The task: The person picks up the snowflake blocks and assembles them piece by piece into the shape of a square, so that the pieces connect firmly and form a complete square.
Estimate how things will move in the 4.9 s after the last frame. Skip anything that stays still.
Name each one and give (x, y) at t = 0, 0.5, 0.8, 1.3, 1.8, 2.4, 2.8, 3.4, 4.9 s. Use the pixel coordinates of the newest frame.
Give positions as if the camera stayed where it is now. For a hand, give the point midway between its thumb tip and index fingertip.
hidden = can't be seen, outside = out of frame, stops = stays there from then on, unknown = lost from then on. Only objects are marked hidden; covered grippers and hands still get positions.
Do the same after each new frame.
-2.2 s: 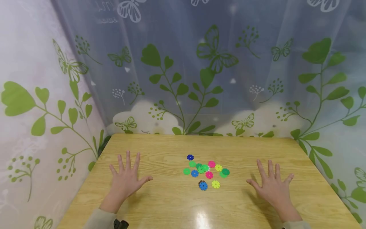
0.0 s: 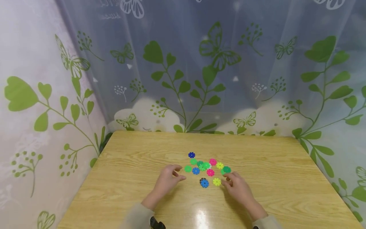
light blue snowflake block: (205, 184) (205, 184) (205, 184) (205, 183) (203, 181) (201, 177) (200, 172) stops
yellow snowflake block: (217, 182) (217, 182) (217, 182) (216, 181) (217, 181) (214, 177) (211, 172) (208, 167) (206, 168)
left hand: (184, 169) (198, 177) (202, 177) (203, 179) (201, 178) (199, 173) (199, 168) stops
right hand: (220, 176) (217, 179) (216, 178) (215, 178) (216, 177) (213, 173) (211, 169) (209, 165) (205, 167)

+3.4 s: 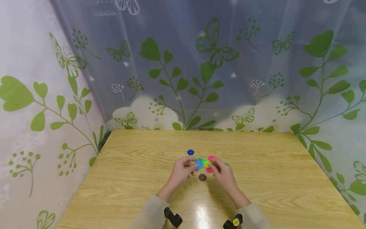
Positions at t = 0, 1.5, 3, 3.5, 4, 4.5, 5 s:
light blue snowflake block: (198, 165) (199, 167) (187, 163) stops
yellow snowflake block: (206, 164) (205, 165) (193, 162) stops
brown snowflake block: (202, 177) (202, 177) (202, 177) (202, 177) (202, 174) (202, 167) (201, 164)
left hand: (197, 160) (198, 162) (190, 158) (187, 160) stops
right hand: (208, 162) (204, 164) (201, 172) (201, 175) (201, 171) (202, 163) (202, 161)

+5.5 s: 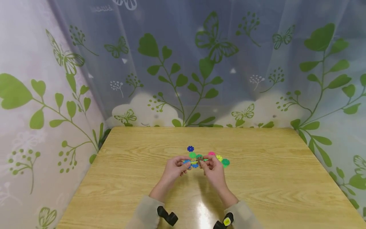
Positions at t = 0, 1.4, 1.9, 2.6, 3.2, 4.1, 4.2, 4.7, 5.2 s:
light blue snowflake block: (187, 163) (187, 164) (184, 166) (182, 166) stops
yellow snowflake block: (194, 163) (194, 165) (191, 165) hidden hidden (187, 166) stops
brown snowflake block: (200, 161) (200, 163) (198, 165) (196, 167) (195, 166) stops
right hand: (201, 158) (200, 160) (197, 162) (202, 163) (219, 158) (227, 156) (226, 157) stops

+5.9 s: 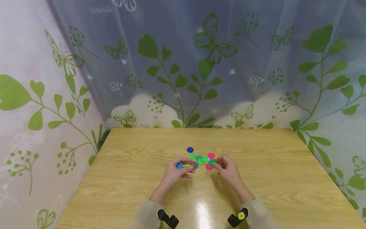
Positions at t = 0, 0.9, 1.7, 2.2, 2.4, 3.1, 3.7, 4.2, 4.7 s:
dark green snowflake block: (212, 163) (202, 165) (199, 168) (199, 166) (198, 166) (195, 165) stops
right hand: (212, 160) (203, 163) (200, 165) (201, 164) (201, 164) (213, 160) (219, 160) (221, 163) (221, 163)

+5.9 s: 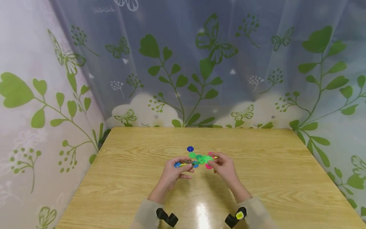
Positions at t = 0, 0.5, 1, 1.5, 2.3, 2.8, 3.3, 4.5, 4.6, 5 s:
light blue snowflake block: (177, 165) (177, 164) (178, 165) (178, 165) (174, 163) (175, 163) (177, 164) (185, 182) (187, 189) (191, 195)
yellow snowflake block: (184, 165) (184, 164) (184, 165) (184, 166) (180, 161) (181, 162) (182, 163) (190, 176) (191, 182) (193, 186)
brown snowflake block: (189, 162) (189, 162) (189, 163) (190, 164) (186, 161) (187, 161) (188, 162) (194, 172) (194, 176) (194, 179)
light green snowflake block: (209, 159) (204, 160) (202, 161) (201, 163) (202, 161) (202, 161) (201, 161) (201, 163) (200, 165) (198, 167)
right hand: (207, 156) (202, 157) (202, 161) (202, 162) (202, 158) (202, 158) (201, 159) (201, 157) (200, 158) (199, 161)

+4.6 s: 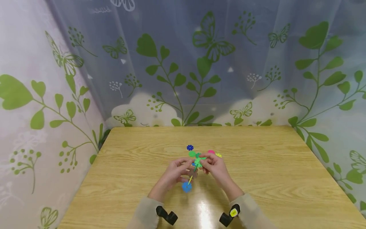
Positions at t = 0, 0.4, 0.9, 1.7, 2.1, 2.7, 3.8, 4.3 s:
yellow snowflake block: (218, 155) (218, 155) (218, 155) (218, 155) (218, 155) (218, 157) (201, 164) (201, 161)
right hand: (199, 157) (198, 160) (204, 158) (219, 150) (218, 152) (218, 156) (201, 162) (201, 160)

